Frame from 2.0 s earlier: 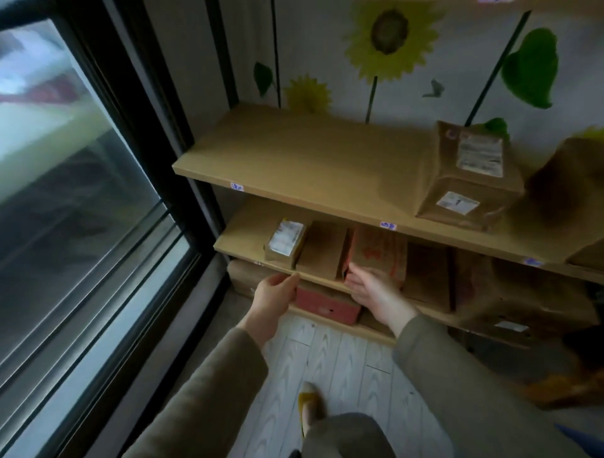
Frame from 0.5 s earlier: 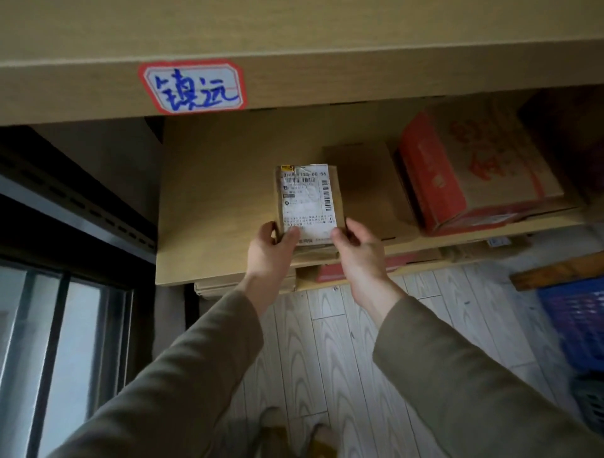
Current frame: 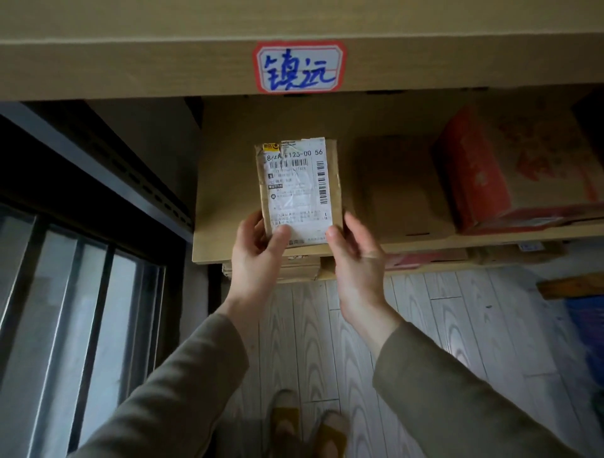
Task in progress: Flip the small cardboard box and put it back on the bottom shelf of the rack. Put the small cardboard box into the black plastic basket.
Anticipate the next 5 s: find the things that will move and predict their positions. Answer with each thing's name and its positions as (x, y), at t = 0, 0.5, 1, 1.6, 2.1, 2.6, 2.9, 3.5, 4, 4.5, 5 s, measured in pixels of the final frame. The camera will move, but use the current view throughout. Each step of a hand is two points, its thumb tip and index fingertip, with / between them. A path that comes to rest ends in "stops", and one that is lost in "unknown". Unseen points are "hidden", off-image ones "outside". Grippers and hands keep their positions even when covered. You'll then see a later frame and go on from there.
small taped parcel with white label: (298, 192) (250, 186) (243, 190) (243, 190) (243, 190) (243, 190) (243, 190) (243, 190) hidden hidden hidden
flat cardboard box with red-stamped label: (401, 189) (401, 189) (401, 189) (406, 182) (423, 198) (406, 203) (427, 216) outside outside outside outside
left hand: (283, 226)/(272, 208) (232, 204)/(229, 205) (378, 225)/(355, 209) (411, 217)/(377, 206) (437, 243)/(413, 219) (384, 261)/(380, 250) (423, 238)/(393, 237) outside unknown
right hand: (326, 231)/(338, 208) (275, 209)/(286, 198) (432, 214)/(435, 203) (443, 227)/(439, 220) (459, 221)/(452, 214) (456, 233)/(455, 232) (497, 246)/(482, 243) outside unknown

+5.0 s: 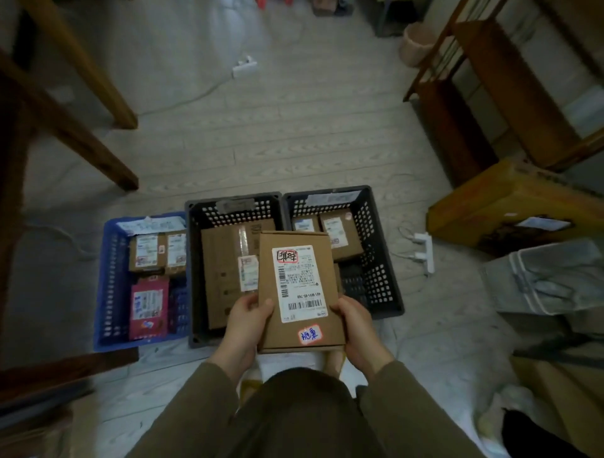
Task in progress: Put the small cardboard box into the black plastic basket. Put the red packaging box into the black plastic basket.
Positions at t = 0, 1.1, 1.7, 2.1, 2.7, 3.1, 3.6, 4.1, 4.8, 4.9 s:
flat cardboard box with red-stamped label: (300, 291) (355, 265) (358, 283) (356, 281) (345, 247) (342, 231) (342, 229) (344, 216) hidden hidden
left hand: (273, 298)/(267, 292) (344, 275)/(339, 277) (348, 294)/(348, 295) (344, 283)/(342, 289) (336, 258)/(331, 258) (333, 248)/(332, 248) (333, 246)/(332, 245) (318, 215)/(311, 220) outside outside
right hand: (327, 306)/(318, 300) (369, 268)/(366, 268) (373, 291)/(372, 291) (369, 288)/(371, 286) (361, 268)/(361, 267) (360, 251)/(360, 247) (361, 250)/(359, 250) (344, 209)/(343, 211) outside outside

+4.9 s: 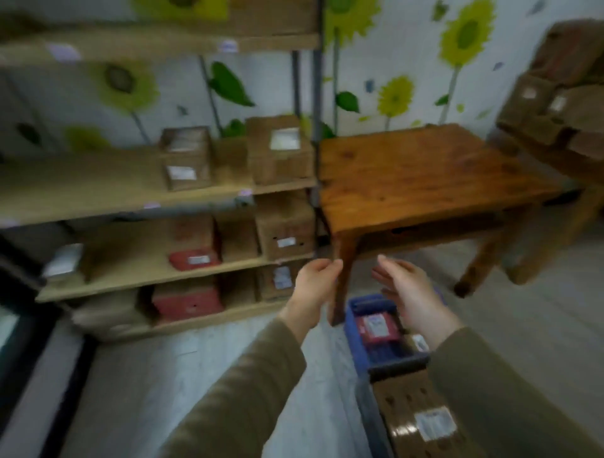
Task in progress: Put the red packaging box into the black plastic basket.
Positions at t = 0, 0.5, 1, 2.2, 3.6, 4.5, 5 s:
red and brown packaging box: (193, 243) (193, 243) (193, 243) (163, 243) (150, 258) (245, 289) (383, 366)
left hand: (343, 262)/(347, 269) (134, 252)/(141, 253) (142, 237)/(146, 242) (129, 245)/(134, 251) (124, 262)/(124, 261) (228, 284)/(230, 281) (367, 349)/(363, 340)
right hand: (378, 257)/(376, 260) (175, 238)/(177, 241) (185, 227)/(183, 227) (181, 251)/(183, 253) (177, 273)/(170, 268) (268, 320)/(251, 311) (406, 411)/(393, 400)

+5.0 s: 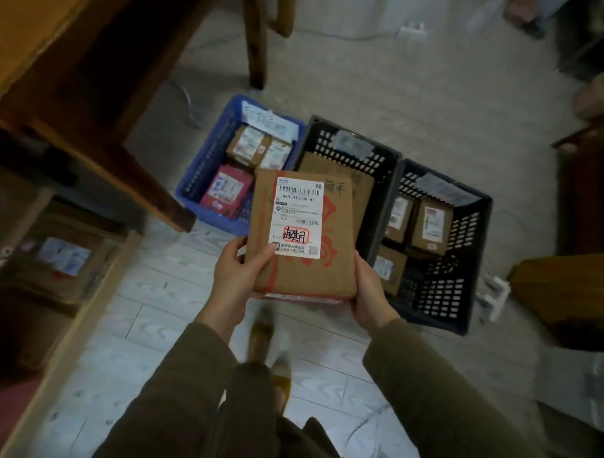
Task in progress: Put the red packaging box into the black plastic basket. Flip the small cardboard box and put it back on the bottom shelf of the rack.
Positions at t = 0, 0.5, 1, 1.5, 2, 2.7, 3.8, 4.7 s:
red and brown packaging box: (303, 236) (436, 225) (439, 263) (399, 262) (396, 261) (467, 229) hidden hidden
left hand: (274, 240)/(255, 231) (415, 224)/(397, 220) (426, 262)/(411, 258) (391, 267)/(378, 262) (392, 265)/(377, 263) (419, 160)/(399, 169) outside outside
right hand: (351, 248)/(330, 251) (462, 243)/(441, 246) (454, 275)/(444, 277) (414, 276)/(407, 276) (409, 275)/(404, 277) (439, 148)/(426, 159) outside outside

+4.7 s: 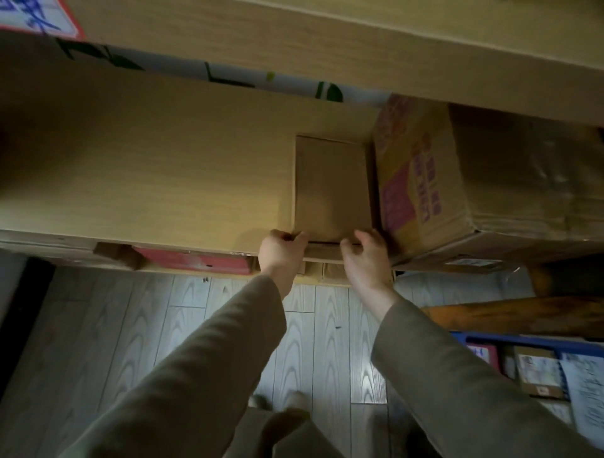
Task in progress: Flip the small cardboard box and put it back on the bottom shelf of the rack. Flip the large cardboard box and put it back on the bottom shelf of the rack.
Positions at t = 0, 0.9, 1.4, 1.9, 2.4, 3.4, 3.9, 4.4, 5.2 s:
flat cardboard box with label and handwriting: (332, 194) (276, 230) (263, 212) (209, 178) (200, 181) stops
large cardboard box with purple print: (486, 184) (486, 184) (486, 184) (486, 184) (486, 184) (433, 205) (382, 203) (396, 208) (378, 214)
left hand: (303, 231)/(302, 241) (227, 268)/(235, 264) (212, 235)/(207, 228) (164, 207)/(165, 205) (382, 204)/(352, 199) (491, 214)/(450, 210) outside/(487, 222) (400, 206)/(334, 200) outside/(559, 330)
right hand: (343, 235)/(353, 227) (320, 255)/(306, 251) (303, 251)/(308, 235) (246, 222)/(249, 206) (417, 231)/(417, 232) (562, 247)/(534, 260) (553, 265)/(540, 253) (525, 255)/(505, 240) (488, 318)/(480, 306)

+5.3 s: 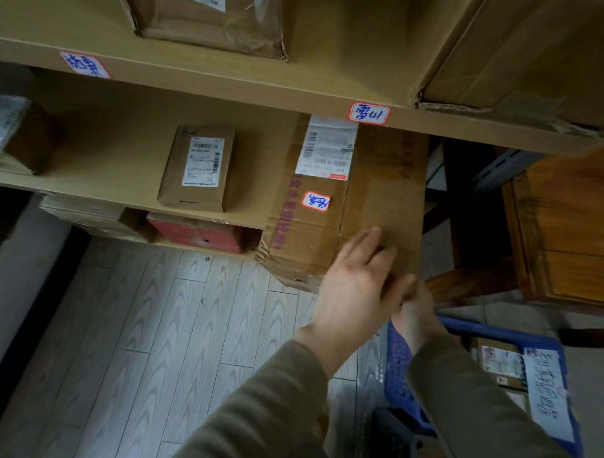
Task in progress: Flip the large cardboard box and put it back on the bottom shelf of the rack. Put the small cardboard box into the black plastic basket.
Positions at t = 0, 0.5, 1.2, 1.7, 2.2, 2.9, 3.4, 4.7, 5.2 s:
large cardboard box with purple print: (344, 203) (361, 212) (383, 186) (396, 185) (418, 184) (418, 184) (418, 184) hidden hidden
cardboard box marked 9817: (332, 254) (332, 254) (332, 254) (332, 254) (332, 254) (332, 254) (332, 254) (334, 241) (338, 244)
left hand: (402, 278)/(383, 261) (333, 246)/(281, 211) (373, 162)/(350, 153) (389, 144)/(365, 135) (290, 211)/(294, 229) (248, 279)/(247, 276) (296, 268)/(289, 265) (308, 249)/(307, 246) (272, 246)/(269, 242)
right hand: (395, 266)/(384, 259) (414, 258)/(394, 255) (446, 216)/(429, 203) (456, 204)/(439, 196) (374, 231)/(363, 233) (303, 306)/(304, 308) (351, 281)/(351, 289) (361, 262)/(358, 267) (299, 266)/(297, 264)

